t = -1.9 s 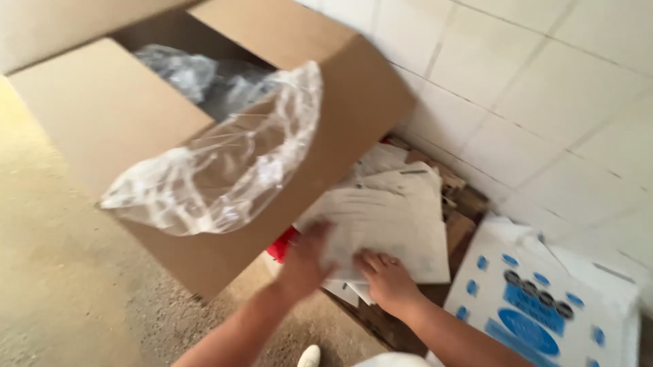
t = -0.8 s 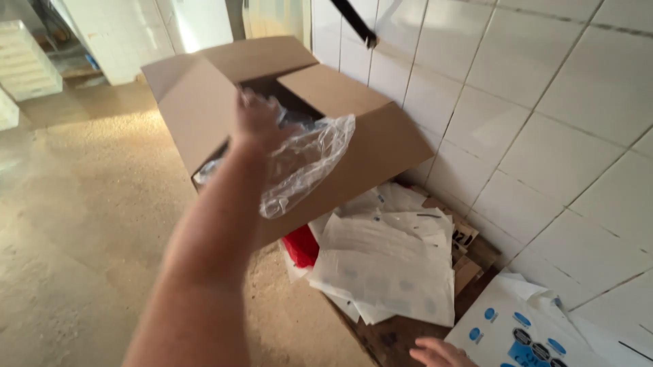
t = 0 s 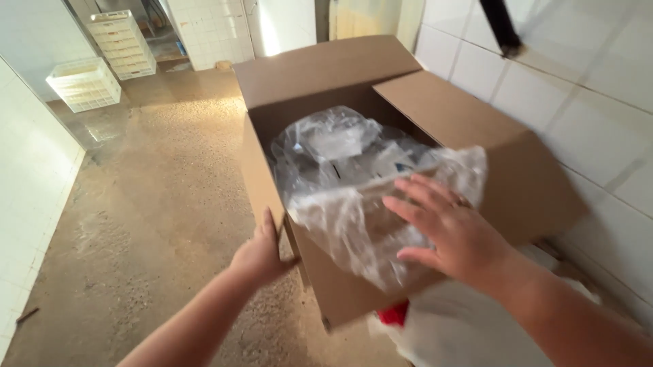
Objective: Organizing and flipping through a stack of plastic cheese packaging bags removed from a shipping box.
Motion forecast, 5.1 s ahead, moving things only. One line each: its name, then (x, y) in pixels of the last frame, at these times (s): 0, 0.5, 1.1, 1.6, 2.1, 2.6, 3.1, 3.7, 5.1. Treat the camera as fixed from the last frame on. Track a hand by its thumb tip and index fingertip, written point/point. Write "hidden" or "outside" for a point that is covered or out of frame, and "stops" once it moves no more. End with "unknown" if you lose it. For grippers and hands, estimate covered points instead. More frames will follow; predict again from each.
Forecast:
clear plastic liner bag: (362, 194) (362, 194) (355, 182) (342, 162) (336, 140) stops
bunch of white and blue cheese bags: (372, 168) (372, 168) (372, 168) (372, 168) (372, 168) (354, 154) (358, 169) (345, 153) (348, 153)
left hand: (303, 263)/(264, 209) (290, 185)/(306, 159) (301, 146)/(287, 140) (303, 139)/(291, 115) (303, 139)/(296, 118) (303, 144)/(299, 124) stops
right hand: (399, 255)/(388, 202) (380, 238)/(376, 209) (358, 214)/(364, 209) (342, 121)/(345, 115) (340, 186)/(344, 164) (334, 201)/(337, 183) (337, 194)/(343, 186) (315, 182)/(323, 187) (341, 172)/(343, 174)

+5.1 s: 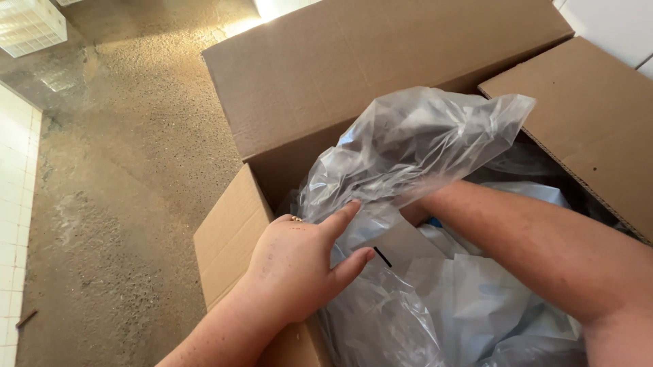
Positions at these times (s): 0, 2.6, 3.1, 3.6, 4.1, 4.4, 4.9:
clear plastic liner bag: (408, 194) outside stops
bunch of white and blue cheese bags: (464, 280) hidden hidden outside hidden outside outside

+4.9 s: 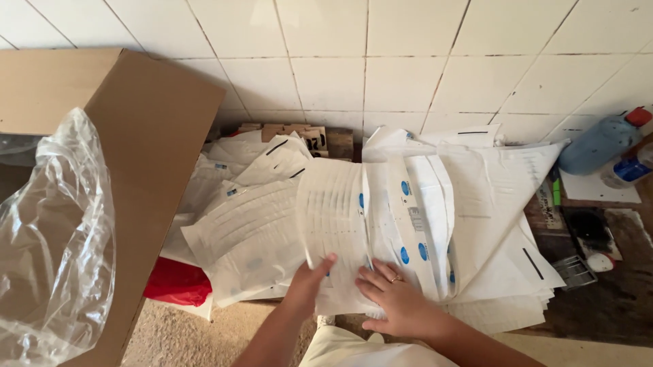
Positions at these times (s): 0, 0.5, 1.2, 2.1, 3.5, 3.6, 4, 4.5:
bunch of white and blue cheese bags: (393, 224) (386, 234) (390, 239) (390, 241) (397, 236) (398, 234) (406, 233) (397, 237)
left hand: (333, 254)/(335, 248) (352, 285)/(340, 269) (353, 287)/(346, 271) (354, 287)/(348, 272) (348, 283)/(344, 270) (347, 284)/(343, 269) (380, 277)/(342, 252) (365, 272)/(330, 245)
right hand: (364, 326)/(356, 283) (382, 283)/(394, 251) (428, 243)/(451, 212) (451, 232)/(477, 217) (397, 261)/(398, 254) (387, 274)/(397, 253) (375, 275)/(390, 250) (390, 263)/(395, 261)

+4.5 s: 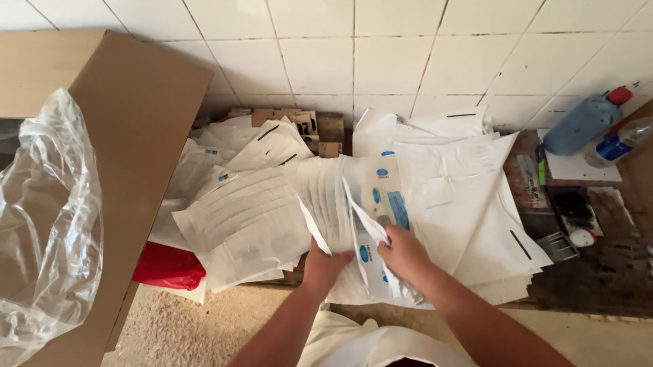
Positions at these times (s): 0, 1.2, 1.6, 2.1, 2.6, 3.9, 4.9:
bunch of white and blue cheese bags: (386, 219) (372, 219) (361, 220) (357, 224) (354, 223) (343, 222) (365, 234)
left hand: (354, 252)/(320, 228) (325, 250)/(329, 241) (325, 252)/(332, 239) (321, 256)/(325, 247) (315, 253)/(319, 242) (313, 246)/(321, 252) (313, 248)/(316, 242)
right hand: (379, 244)/(384, 242) (370, 239)/(367, 231) (330, 247)/(350, 236) (360, 237)/(361, 232) (351, 249)/(334, 236) (283, 299)/(291, 261) (425, 323)/(408, 349)

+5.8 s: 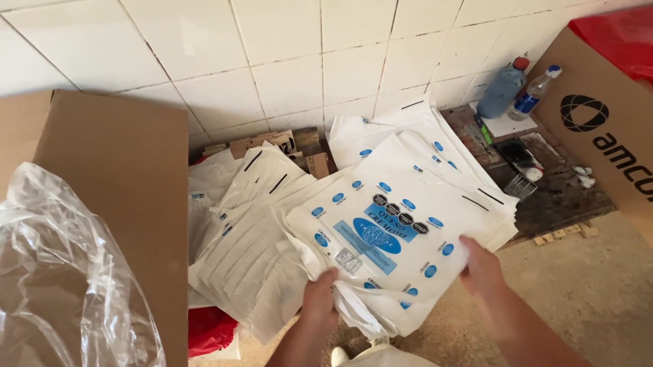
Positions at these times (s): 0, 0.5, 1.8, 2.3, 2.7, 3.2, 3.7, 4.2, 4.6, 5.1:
bunch of white and blue cheese bags: (383, 234) (390, 210) (413, 162) (418, 161) (420, 170) (418, 177) (424, 178) (418, 183) stops
left hand: (334, 271)/(332, 262) (339, 239)/(342, 233) (489, 215)/(491, 224) (383, 225)/(355, 227) (399, 228)/(369, 220) (424, 227)/(397, 207) (464, 245)/(439, 212) (467, 249)/(443, 214) stops
right hand: (461, 236)/(463, 237) (469, 165)/(471, 159) (435, 121)/(438, 95) (470, 172)/(466, 149) (486, 212)/(475, 198) (467, 249)/(447, 211) (491, 246)/(456, 226) (431, 119)/(421, 102) (423, 136)/(423, 126) (441, 131)/(425, 131)

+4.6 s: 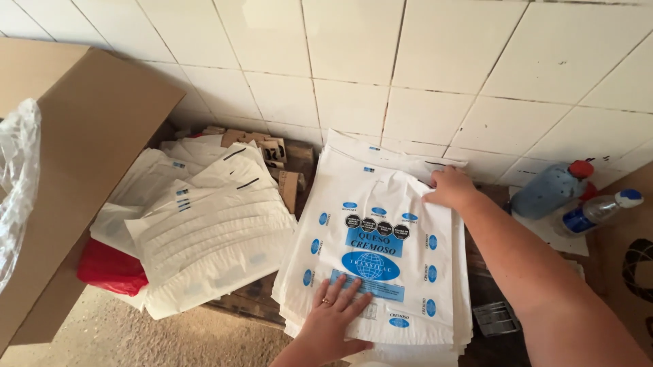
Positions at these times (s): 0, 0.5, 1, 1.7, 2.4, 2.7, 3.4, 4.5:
left hand: (373, 346)/(371, 293) (373, 345)/(372, 293) (372, 344)/(372, 293) (334, 303)/(352, 262) (315, 260)/(323, 242) (334, 296)/(357, 263) (364, 320)/(377, 286) (316, 283)/(292, 255)
right hand: (422, 199)/(433, 188) (448, 202)/(428, 194) (441, 189)/(442, 199) (421, 223)/(411, 233) (402, 341)/(383, 331) (393, 335)/(379, 305) (384, 354)/(376, 336) (408, 307)/(422, 272)

